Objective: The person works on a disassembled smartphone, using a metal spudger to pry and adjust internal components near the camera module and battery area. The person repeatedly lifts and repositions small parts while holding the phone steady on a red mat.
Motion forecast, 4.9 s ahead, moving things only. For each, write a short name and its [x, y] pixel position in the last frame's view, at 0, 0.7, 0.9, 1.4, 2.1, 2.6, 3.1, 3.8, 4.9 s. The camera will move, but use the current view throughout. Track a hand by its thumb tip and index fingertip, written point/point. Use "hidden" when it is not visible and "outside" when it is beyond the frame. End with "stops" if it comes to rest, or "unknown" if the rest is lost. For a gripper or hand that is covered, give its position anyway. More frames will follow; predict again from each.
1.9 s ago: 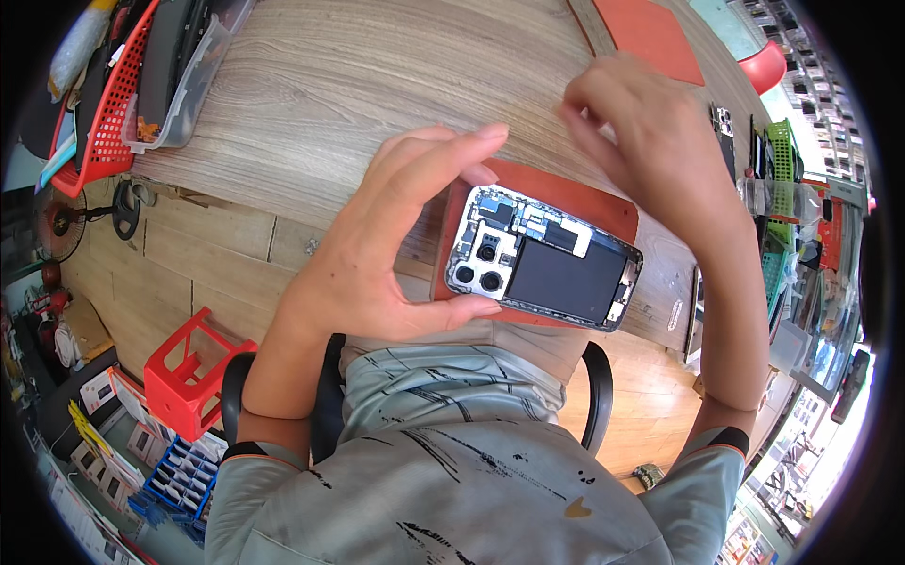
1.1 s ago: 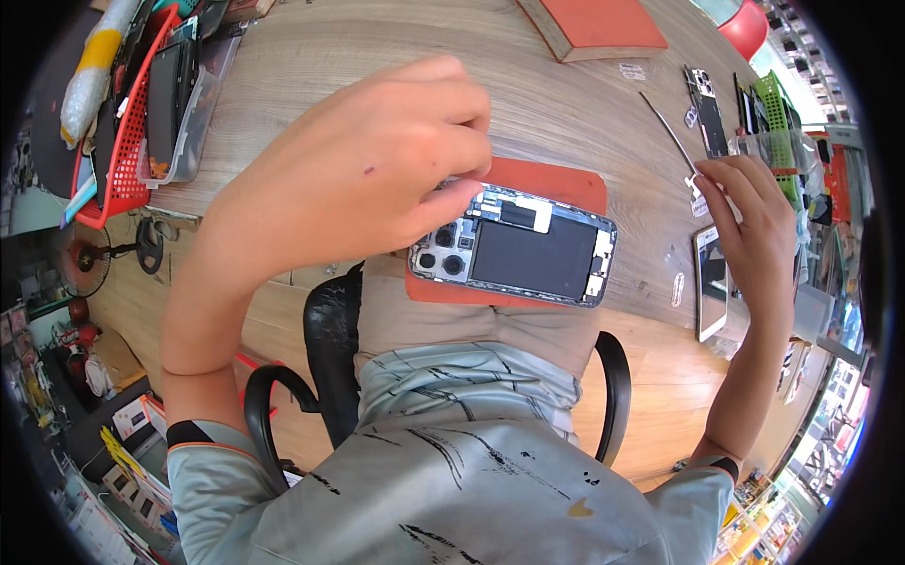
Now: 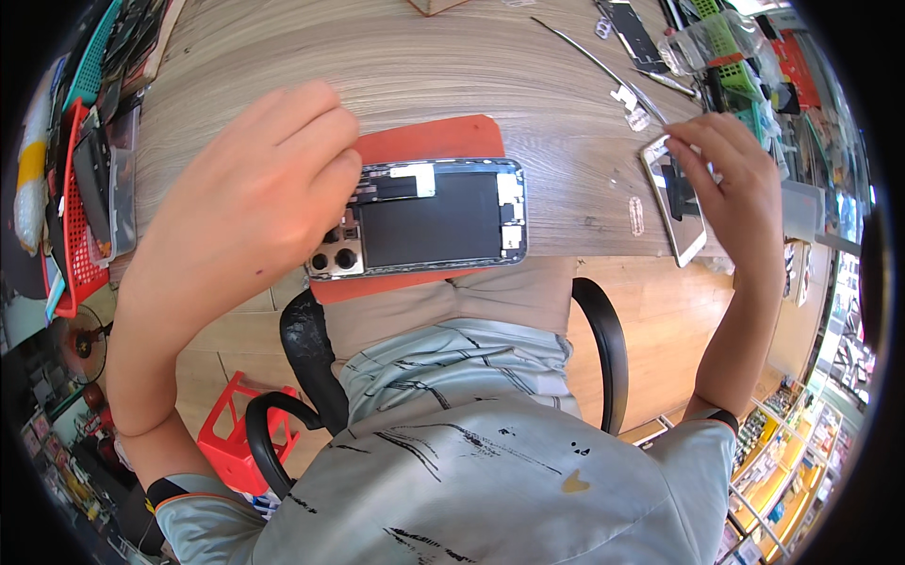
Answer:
small dark phone bracket: hidden hidden hidden [636, 206] [379, 152] [378, 156] [377, 157] [409, 143] [385, 151]
left hand: [314, 206]/[338, 168] [322, 148]/[315, 130] [290, 100]/[274, 92] [243, 139]/[250, 133] [269, 184]/[265, 163] [270, 188]/[270, 166] [269, 188]/[271, 167] [276, 192]/[274, 173] [273, 185]/[266, 167]
right hand: [676, 146]/[679, 133] [623, 250]/[642, 204] [623, 263]/[628, 220] [650, 234]/[648, 200] [415, 150]/[396, 137] [414, 152]/[392, 138] [415, 152]/[392, 141] [434, 137]/[429, 113] [419, 151]/[398, 130]

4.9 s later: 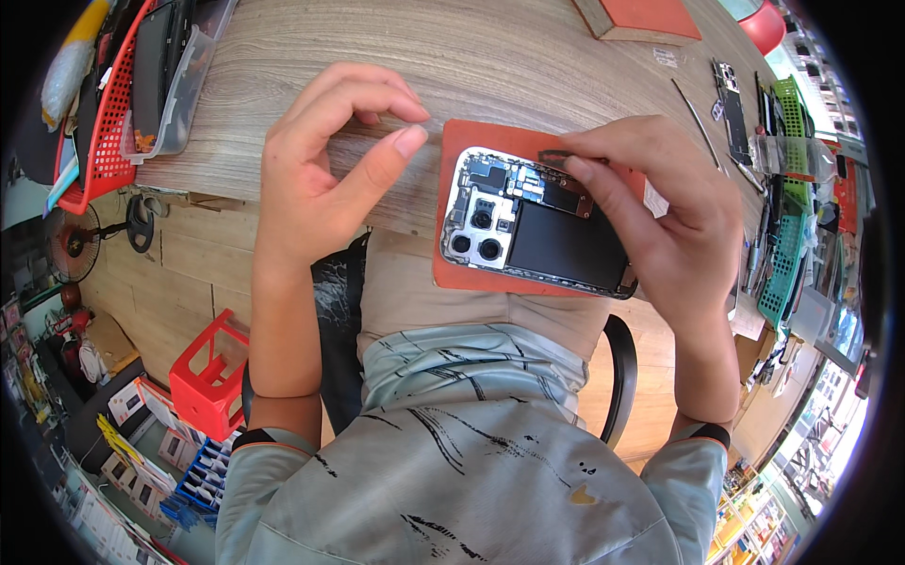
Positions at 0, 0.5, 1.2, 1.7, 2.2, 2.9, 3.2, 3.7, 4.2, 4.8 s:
small dark phone bracket: [556, 155] [540, 156] [572, 147] [686, 213] hidden hidden hidden hidden hidden hidden
left hand: [413, 136]/[411, 114] [402, 142]/[413, 115] [436, 198]/[404, 187] [437, 201]/[427, 201] [428, 215]/[432, 207] [435, 197]/[417, 186] [442, 197]/[418, 183] [379, 169]/[371, 163] [353, 179]/[330, 190] [352, 189]/[332, 198]
right hand: [586, 170]/[581, 144] [571, 167]/[568, 150] [600, 166]/[601, 148] [690, 231]/[701, 220] [656, 240]/[670, 208] [632, 294]/[642, 220] [632, 299]/[639, 219] [658, 271]/[667, 213] [666, 158]/[671, 136] [679, 159]/[678, 141]

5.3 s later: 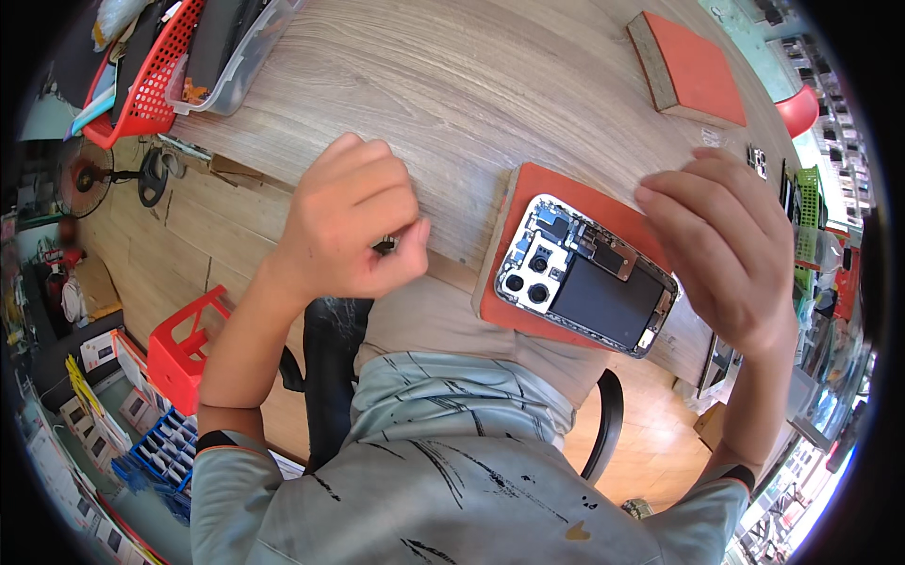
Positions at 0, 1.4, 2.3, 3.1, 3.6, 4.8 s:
disassembled smartphone: [585, 275] [579, 300] [579, 303] [590, 293] [588, 289] [582, 273]
left hand: [413, 229]/[392, 227] [501, 299]/[467, 286] [502, 300]/[469, 289] [499, 297]/[467, 287] [499, 299]/[466, 287] [487, 333]/[473, 278]
right hand: [663, 235]/[660, 197] [584, 260]/[545, 217] [591, 263]/[548, 216] [570, 251]/[537, 222] [571, 249]/[534, 223] [605, 351]/[656, 246]

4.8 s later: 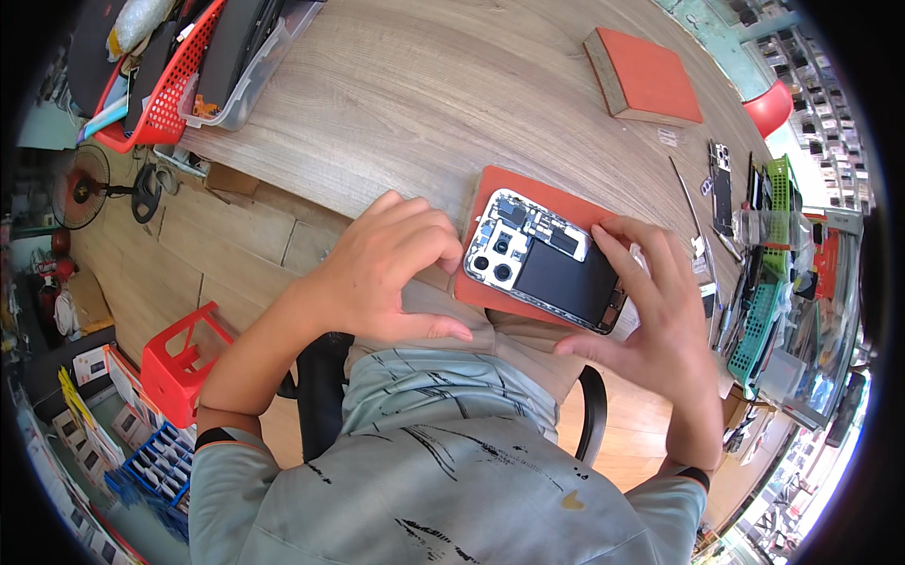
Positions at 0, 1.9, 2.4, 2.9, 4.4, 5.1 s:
disassembled smartphone: [544, 261] [505, 312] [512, 298] [521, 293] [493, 290] [490, 321]
left hand: [461, 319]/[445, 269] [517, 344]/[550, 296] [517, 337]/[547, 311] [515, 341]/[542, 318] [502, 331]/[527, 311] [499, 345]/[531, 277]
right hand: [571, 330]/[605, 229] [572, 290]/[588, 278] [572, 287]/[591, 274] [579, 282]/[595, 285] [559, 282]/[577, 287] [690, 249]/[696, 238]

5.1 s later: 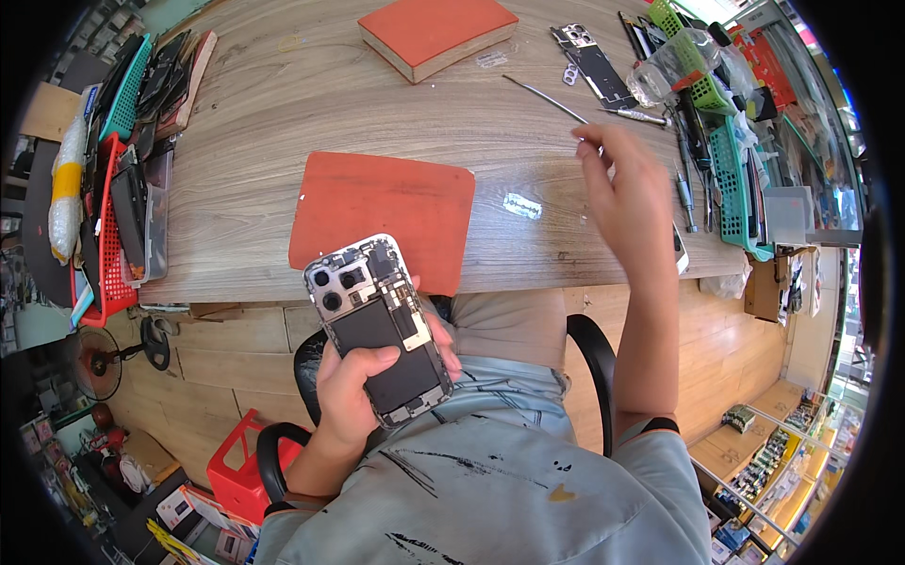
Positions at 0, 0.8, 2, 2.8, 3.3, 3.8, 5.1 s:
disassembled smartphone: [379, 332] [389, 319] [405, 314] [407, 318] [403, 315] [402, 315] [406, 323]
metal spudger: [557, 103] [526, 99] [484, 338] [478, 341] [472, 337] [464, 336] [464, 341]
left hand: [384, 351]/[414, 273] [388, 309]/[433, 301] [420, 312]/[447, 288] [425, 329]/[445, 301] [424, 319]/[444, 299] [425, 323]/[443, 303] [430, 336]/[439, 305]
right hand: [581, 148]/[582, 134] [564, 100]/[549, 81] [493, 345]/[487, 330] [474, 345]/[473, 322] [474, 342]/[469, 319] [472, 337]/[462, 320] [472, 340]/[459, 322]

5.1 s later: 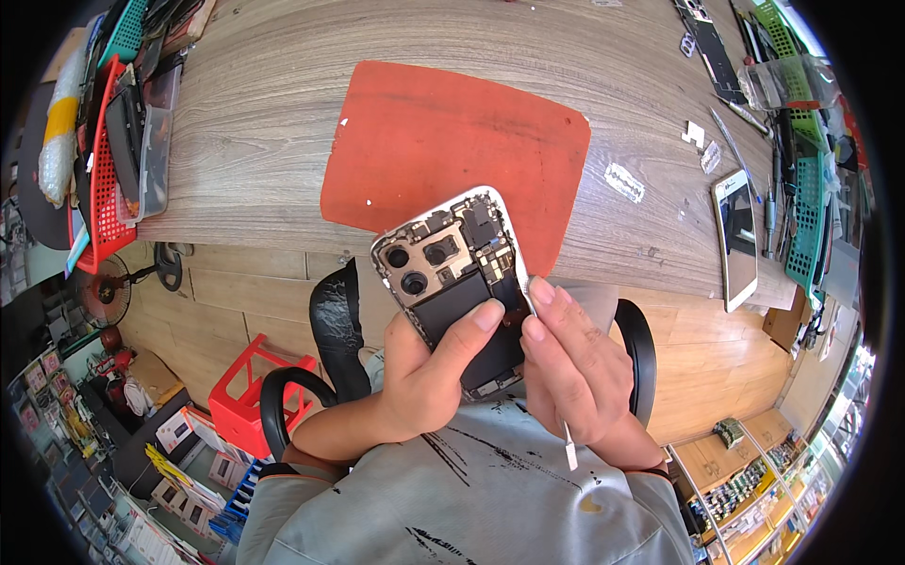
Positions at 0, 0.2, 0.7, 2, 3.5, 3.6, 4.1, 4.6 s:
disassembled smartphone: [458, 292] [459, 282] [459, 284] [463, 283] [471, 278] stops
metal spudger: [547, 353] [563, 350] [564, 353] [626, 334] [630, 270] [609, 277] [570, 293] [620, 258]
left hand: [487, 315]/[501, 276] [487, 296]/[510, 271] [486, 306]/[503, 262] [493, 298]/[520, 265] [503, 288]/[526, 263] [503, 291]/[525, 261] [500, 297]/[511, 267] [505, 291]/[524, 262]
right hand: [534, 327]/[528, 307] [539, 325]/[536, 301] [535, 321]/[537, 297] [581, 280]/[586, 246] [601, 208]/[608, 186] [581, 225]/[588, 201] [545, 251]/[552, 226] [596, 216]/[604, 191]

